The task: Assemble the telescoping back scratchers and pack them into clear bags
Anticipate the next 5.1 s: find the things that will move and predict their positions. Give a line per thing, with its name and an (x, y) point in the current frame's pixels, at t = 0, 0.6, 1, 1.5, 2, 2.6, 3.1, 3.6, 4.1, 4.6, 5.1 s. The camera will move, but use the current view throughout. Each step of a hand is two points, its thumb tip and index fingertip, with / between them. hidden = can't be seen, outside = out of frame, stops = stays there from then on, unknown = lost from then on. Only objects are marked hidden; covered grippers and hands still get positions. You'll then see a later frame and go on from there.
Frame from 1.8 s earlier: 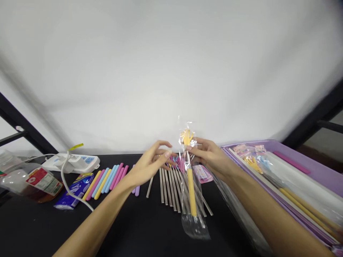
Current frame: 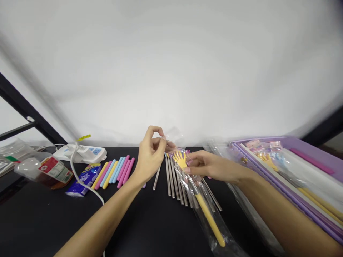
yellow back scratcher in clear bag: (197, 194) (193, 192) (196, 194) (197, 218) (195, 219) (195, 220) (191, 218) (189, 218) (190, 219) (192, 218) (193, 221)
small pink label card: hidden hidden hidden (209, 166) (208, 153) (191, 147) (189, 149) (191, 154) (190, 158) stops
left hand: (169, 138)/(166, 136) (185, 151)/(184, 137) (182, 155)/(177, 129) (193, 179)/(191, 142) (193, 180)/(190, 143) (194, 184)/(186, 139) (194, 181)/(180, 130) (195, 180)/(180, 131) (195, 180)/(181, 130) (195, 180)/(181, 130) (196, 182)/(183, 131)
right hand: (183, 173)/(189, 172) (181, 170)/(184, 169) (185, 171)/(185, 171) (215, 177)/(204, 157) (206, 163)/(201, 152) (196, 145)/(189, 140) (195, 148)/(184, 139) (193, 152)/(185, 137) (193, 153)/(187, 141) (189, 148)/(189, 146) (188, 151)/(188, 148)

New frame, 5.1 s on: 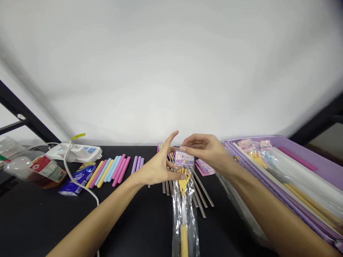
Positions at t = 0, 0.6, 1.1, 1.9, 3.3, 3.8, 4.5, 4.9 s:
yellow back scratcher in clear bag: (184, 216) (188, 203) (240, 165) (280, 184) (284, 178) stops
small pink label card: (184, 158) (177, 146) (209, 123) (257, 145) hidden hidden hidden hidden
telescoping metal rod with pink claw: (200, 183) (200, 183) (200, 183) (200, 183) (200, 183) (200, 183) (196, 183) (197, 173)
left hand: (189, 180)/(177, 131) (184, 163)/(170, 126) (211, 135)/(189, 117) (247, 159)/(253, 154) (149, 168)/(156, 166) (131, 162)/(139, 158) (124, 161)/(133, 157) (127, 165)/(135, 157)
right hand: (181, 149)/(182, 147) (187, 149)/(197, 154) (247, 163)/(239, 152) (279, 165)/(269, 157) (189, 171)/(186, 165) (186, 161)/(183, 158) (193, 171)/(188, 165) (192, 164)/(192, 156)

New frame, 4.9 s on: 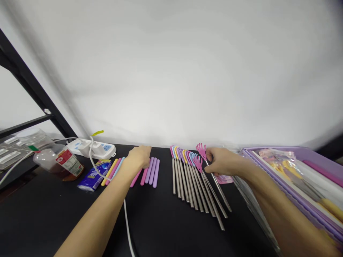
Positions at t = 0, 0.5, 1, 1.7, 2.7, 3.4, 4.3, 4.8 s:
pink handle grip: hidden (157, 160) (167, 168) (170, 168) (187, 167) (176, 149) (182, 149) (185, 152)
telescoping metal rod with pink claw: (215, 180) (198, 151) (206, 144) (217, 141) (234, 145) (218, 151) (209, 150) (209, 152)
left hand: (142, 165)/(149, 158) (167, 155)/(171, 152) (177, 170)/(183, 169) (184, 164)/(184, 167) (200, 156)/(199, 169) (187, 153)/(185, 155) (194, 154)/(191, 153) (196, 156)/(192, 157)
right hand: (210, 170)/(210, 162) (199, 144)/(199, 144) (208, 130)/(210, 137) (222, 126)/(226, 135) (239, 135)/(231, 142) (233, 120)/(221, 141) (222, 125)/(213, 151) (208, 133)/(225, 153)

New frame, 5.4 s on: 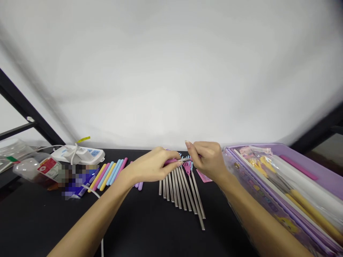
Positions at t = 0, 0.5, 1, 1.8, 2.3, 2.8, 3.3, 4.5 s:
pink handle grip: (168, 162) (138, 150) (128, 151) (96, 146) (59, 131) (109, 135) (126, 142) (134, 147)
telescoping metal rod with pink claw: (189, 159) (184, 149) (183, 149) (183, 150) (173, 144) (188, 146) (189, 151) (194, 152)
left hand: (183, 163)/(175, 170) (155, 153)/(151, 160) (172, 153)/(169, 151) (175, 151)/(166, 150) (157, 140)/(142, 146) (161, 140)/(151, 149) (157, 138)/(145, 151) (156, 136)/(149, 148)
right hand: (187, 146)/(199, 162) (199, 135)/(213, 152) (188, 136)/(195, 150) (218, 132)/(219, 153) (234, 129)/(231, 151) (213, 134)/(217, 154) (201, 137)/(207, 157) (199, 142)/(205, 153)

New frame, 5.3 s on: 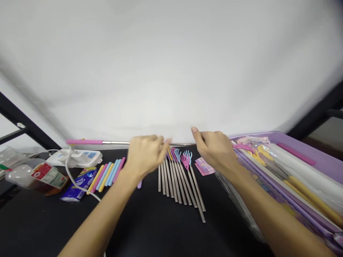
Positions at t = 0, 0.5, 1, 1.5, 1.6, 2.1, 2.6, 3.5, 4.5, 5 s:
pink handle grip: (85, 142) (65, 140) (49, 154) (55, 138) (59, 143) (98, 150) (107, 150) (168, 150) (74, 147) (95, 161)
telescoping metal rod with pink claw: (178, 144) (172, 140) (162, 148) (169, 141) (168, 148) (178, 148) (185, 147) (188, 150) (175, 145) (179, 149)
left hand: (166, 137)/(155, 148) (136, 130)/(130, 144) (164, 142)/(155, 152) (157, 133)/(150, 147) (168, 139)/(160, 151) (168, 139)/(161, 151) (156, 138)/(149, 150) (170, 142)/(160, 155) (160, 136)/(151, 148) (173, 145)/(166, 155)
right hand: (195, 128)/(199, 148) (221, 122)/(226, 142) (204, 127)/(209, 145) (214, 123)/(215, 145) (201, 128)/(202, 150) (189, 134)/(194, 154) (200, 131)/(208, 150) (184, 134)/(188, 155) (211, 126)/(216, 146) (197, 126)/(201, 144)

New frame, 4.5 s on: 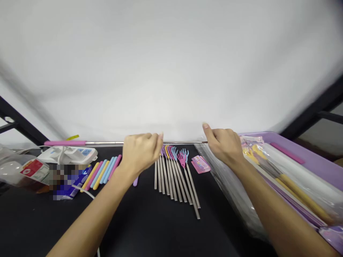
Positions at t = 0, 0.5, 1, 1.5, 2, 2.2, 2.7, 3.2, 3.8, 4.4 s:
pink handle grip: (65, 143) (89, 158) (128, 147) (161, 149) hidden hidden hidden hidden hidden hidden
telescoping metal rod with pink claw: (171, 143) (175, 147) (182, 145) (180, 150) (187, 158) (187, 158) stops
left hand: (156, 134)/(147, 145) (169, 143)/(162, 153) (161, 139)/(152, 150) (174, 147)/(167, 155) (181, 158)/(176, 160) (181, 159)/(175, 161) (179, 158)/(172, 161) (179, 158)/(171, 161) stops
right hand: (207, 124)/(211, 144) (194, 124)/(197, 142) (197, 124)/(196, 144) (183, 131)/(182, 149) (229, 163)/(222, 158) (228, 163)/(221, 160) (226, 161)/(218, 157) (223, 165)/(219, 163) (225, 163)/(218, 162) (221, 160)/(217, 163)

